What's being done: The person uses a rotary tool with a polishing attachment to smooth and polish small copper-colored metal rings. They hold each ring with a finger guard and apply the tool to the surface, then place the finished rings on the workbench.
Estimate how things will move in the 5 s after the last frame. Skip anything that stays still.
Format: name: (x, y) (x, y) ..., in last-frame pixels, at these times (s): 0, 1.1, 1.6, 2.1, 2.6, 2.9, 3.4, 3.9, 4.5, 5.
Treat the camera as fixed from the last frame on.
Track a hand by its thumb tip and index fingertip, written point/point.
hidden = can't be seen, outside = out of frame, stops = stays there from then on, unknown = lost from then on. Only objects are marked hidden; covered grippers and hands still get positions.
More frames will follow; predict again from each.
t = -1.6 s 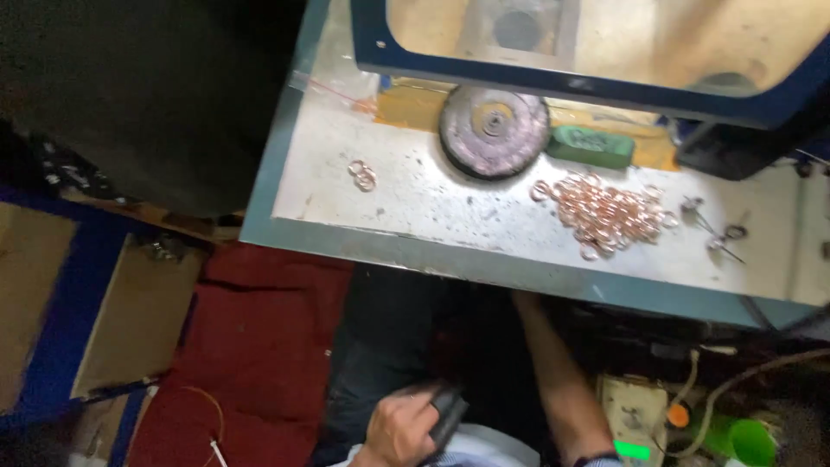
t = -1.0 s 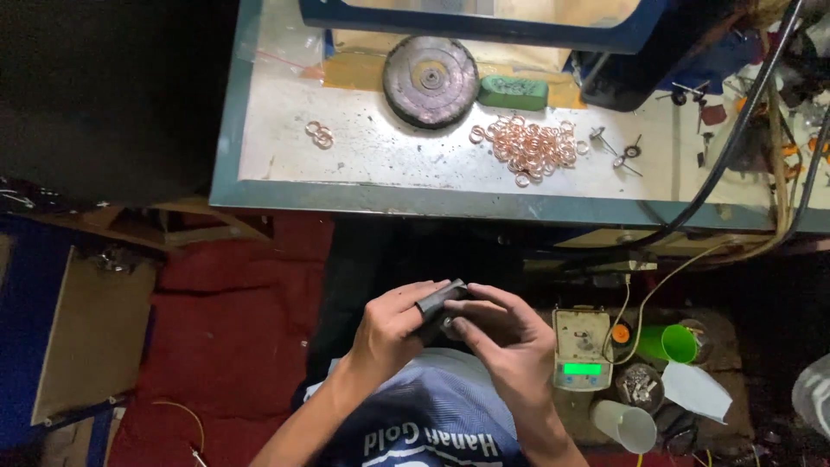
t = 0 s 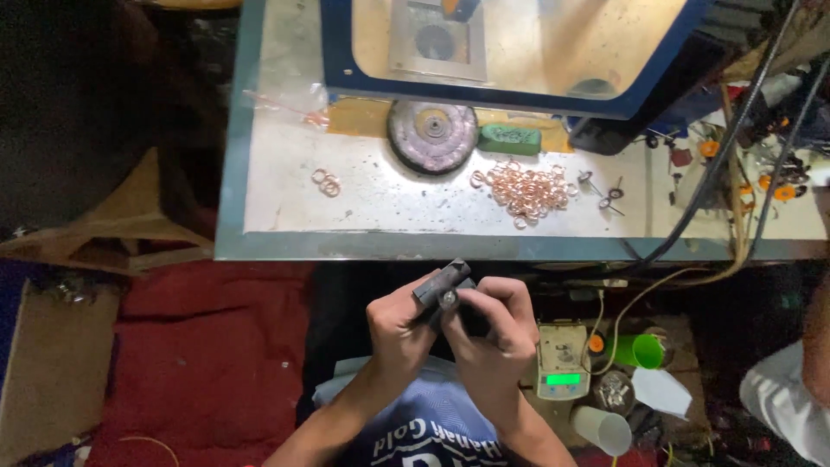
rotary tool handpiece: hidden hidden hidden (486, 331) (487, 272) (500, 251) (487, 257) (464, 261) (457, 274) (461, 273)
small wheel brush bit: (449, 300) (457, 211) stops
small worn wheel brush bit: hidden hidden hidden (441, 320) (453, 270) (457, 246) (451, 242) (440, 235) (434, 250) (445, 259)
left hand: (449, 301)/(449, 273) (416, 313)/(403, 325) (380, 336)/(383, 319) (472, 359)/(465, 317) (508, 266)/(515, 236) (514, 282)/(492, 208) (458, 245)/(493, 213) (447, 254)/(476, 281) (458, 253)/(497, 219) (462, 264)/(511, 239)
right hand: (451, 298)/(458, 288) (480, 307)/(475, 295) (454, 301)/(451, 284) (485, 339)/(487, 290) (714, 259)/(732, 241) (728, 188)/(737, 182) (722, 175)/(750, 164) unknown

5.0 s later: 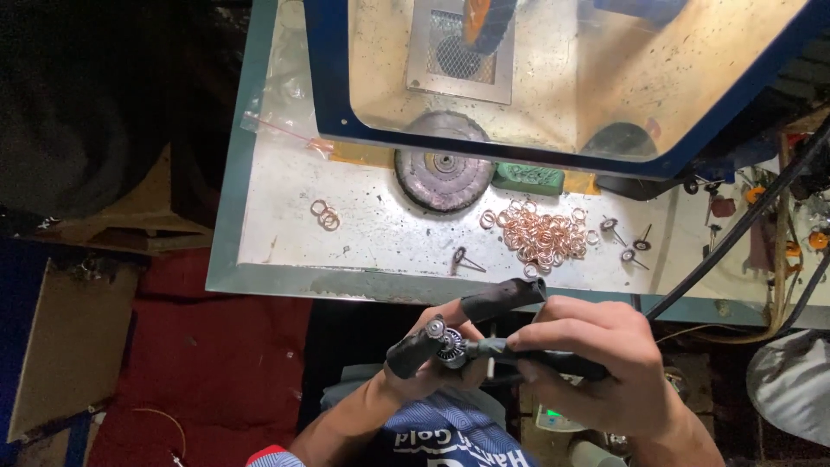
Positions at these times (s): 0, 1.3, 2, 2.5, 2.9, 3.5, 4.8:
rotary tool handpiece: (451, 348) (455, 345) (457, 353) (457, 351) (463, 349) (490, 353) (447, 334)
black-handled chuck key: (534, 355) (535, 342) (508, 361) (501, 338) (546, 369) (640, 375) (544, 333)
small wheel brush bit: (463, 257) (463, 257) (463, 257) (463, 257) (463, 257) (463, 257) (488, 309)
small worn wheel brush bit: (436, 330) (439, 313) (438, 333) (439, 333) (446, 331) hidden (686, 213)
left hand: (450, 349)/(513, 306) (447, 333)/(458, 354) (490, 360)/(473, 374) (476, 338)/(464, 354) (479, 329)/(484, 358) (495, 344)/(513, 284) (427, 321)/(481, 287)
right hand: (517, 358)/(510, 344) (513, 342)/(511, 330) (520, 362)/(525, 345) (529, 363)/(513, 329) (508, 328)/(525, 317) (613, 314)/(605, 308) (496, 302)/(527, 269)

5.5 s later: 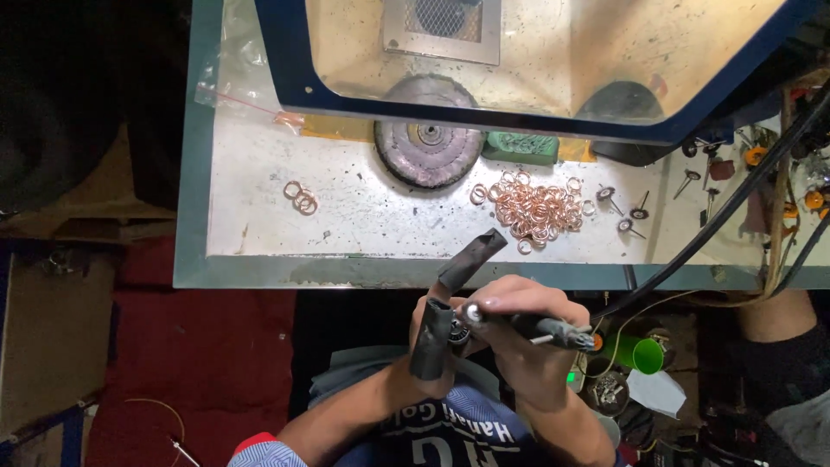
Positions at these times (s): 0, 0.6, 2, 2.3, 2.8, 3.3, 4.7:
rotary tool handpiece: (458, 332) (459, 330) (454, 326) (450, 316) (430, 303) (432, 308) (466, 343)
black-handled chuck key: (551, 331) (532, 321) (512, 306) (493, 287) (480, 290) (464, 292) (507, 347)
small wheel brush bit: (473, 313) (454, 300) (440, 291) (438, 273) (412, 259) (416, 265) (465, 316)
left hand: (472, 330)/(471, 261) (465, 291)/(470, 257) (458, 280)/(475, 298) (434, 274)/(482, 312) (407, 278)/(463, 274) (408, 278)/(471, 248) (449, 305)/(507, 334)
right hand: (476, 317)/(487, 307) (456, 308)/(465, 294) (441, 304)/(451, 284) (439, 290)/(451, 245) (505, 302)/(503, 274) (496, 306)/(479, 289) (531, 350)/(521, 327)

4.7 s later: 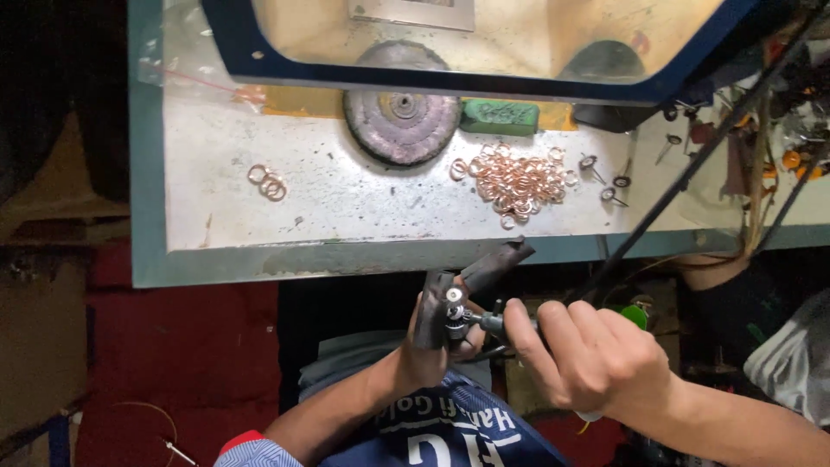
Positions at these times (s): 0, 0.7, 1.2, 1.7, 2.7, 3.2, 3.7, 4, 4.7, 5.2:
rotary tool handpiece: (456, 323) (425, 300) (445, 303) (451, 301) (442, 313) (451, 296) (450, 309) (471, 285) (605, 247) (567, 222)
black-handled chuck key: (499, 324) (717, 274) (688, 194) (676, 186) stops
small wheel brush bit: (454, 296) (388, 285) (402, 289) (406, 293) (404, 309) (403, 286) (394, 300) (434, 269) (608, 203) (550, 180)
left hand: (437, 285)/(498, 310) (408, 282)/(446, 210) (424, 289)/(459, 218) (428, 290)/(463, 222) (415, 305)/(452, 269) unknown
right hand: (524, 326)/(512, 302) (700, 281)/(702, 254) (694, 207)/(708, 187) (713, 215)/(728, 191) (519, 273)/(498, 226) (469, 322)/(486, 257) (423, 315)/(470, 249) (456, 289)/(467, 245) (570, 233)/(598, 216) (538, 213)/(566, 186)

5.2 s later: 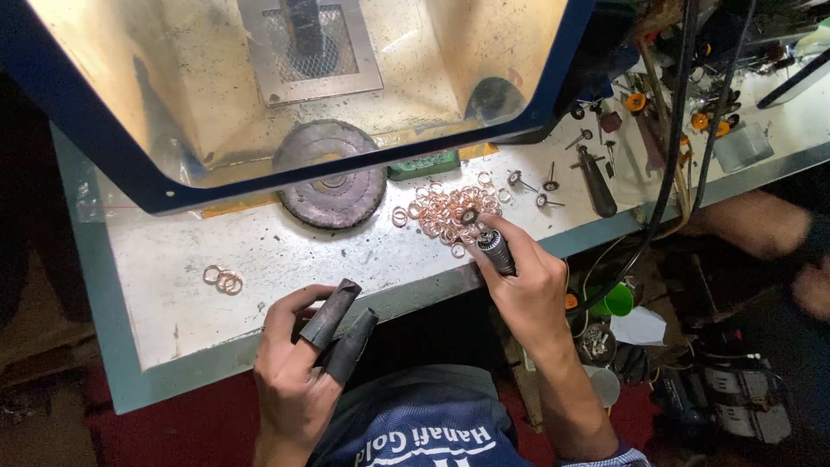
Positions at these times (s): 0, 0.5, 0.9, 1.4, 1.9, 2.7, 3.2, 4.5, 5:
rotary tool handpiece: (495, 250) (480, 242) (491, 253) (395, 236) (378, 232) (477, 207) (472, 195) (398, 258) (396, 256)
small wheel brush bit: (469, 217) (452, 206) (466, 218) (357, 198) (336, 195) (449, 166) (445, 156) (356, 247) (353, 246)
purple-grey cloth buffing wheel: (331, 175) (331, 175) (331, 175) (340, 205) (335, 202) (334, 201) (340, 194) stops
left hand: (361, 324)/(342, 295) (362, 320)/(333, 292) (322, 241)/(315, 155) (306, 257)/(321, 210) (361, 261)/(345, 244) (357, 260)/(352, 243) (348, 257)/(349, 243) (297, 250)/(346, 251) (324, 246)/(357, 237)
right hand: (468, 248)/(485, 219) (461, 240)/(472, 204) (461, 246)/(471, 229) (377, 253)/(379, 249) (358, 251)/(365, 242) (460, 208)/(476, 189) (466, 194)/(476, 176) (385, 273)/(400, 241) (381, 273)/(396, 238)

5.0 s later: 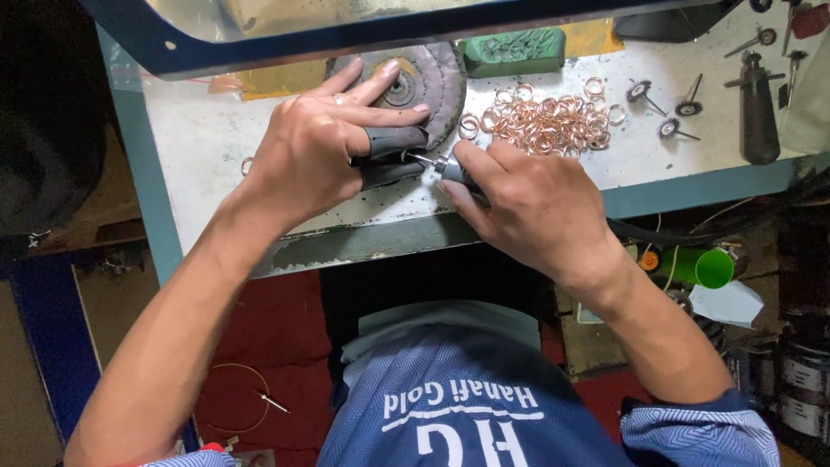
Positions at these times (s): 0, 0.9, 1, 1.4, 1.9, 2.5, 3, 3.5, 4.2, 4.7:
rotary tool handpiece: (459, 175) (458, 169) (457, 168) (456, 167) (458, 168) (456, 168) (459, 171) (457, 172) (506, 171) (485, 132)
small wheel brush bit: (409, 154) (411, 155) (410, 154) (410, 155) (410, 155) (409, 156) (410, 156) (413, 156) (424, 116) (432, 85)
small copper ring: (403, 157) (404, 157) (404, 156) (405, 156) (405, 156) (404, 157) (405, 157) (405, 157) (405, 155) (364, 167)
left hand: (375, 151)/(414, 144) (351, 150)/(369, 178) (351, 150)/(370, 178) (344, 152)/(370, 177) (344, 150)/(369, 178) (347, 149)/(372, 175) (348, 148)/(369, 179) (348, 146)/(368, 181) (333, 151)/(363, 191) (305, 180)/(311, 220)
right hand: (438, 193)/(462, 152) (447, 189)/(462, 147) (446, 188)/(462, 146) (445, 187)/(460, 145) (449, 189)/(459, 147) (449, 189)/(459, 149) (449, 189)/(458, 146) (449, 188)/(459, 147) (483, 185)/(497, 150) (477, 143)/(494, 102)

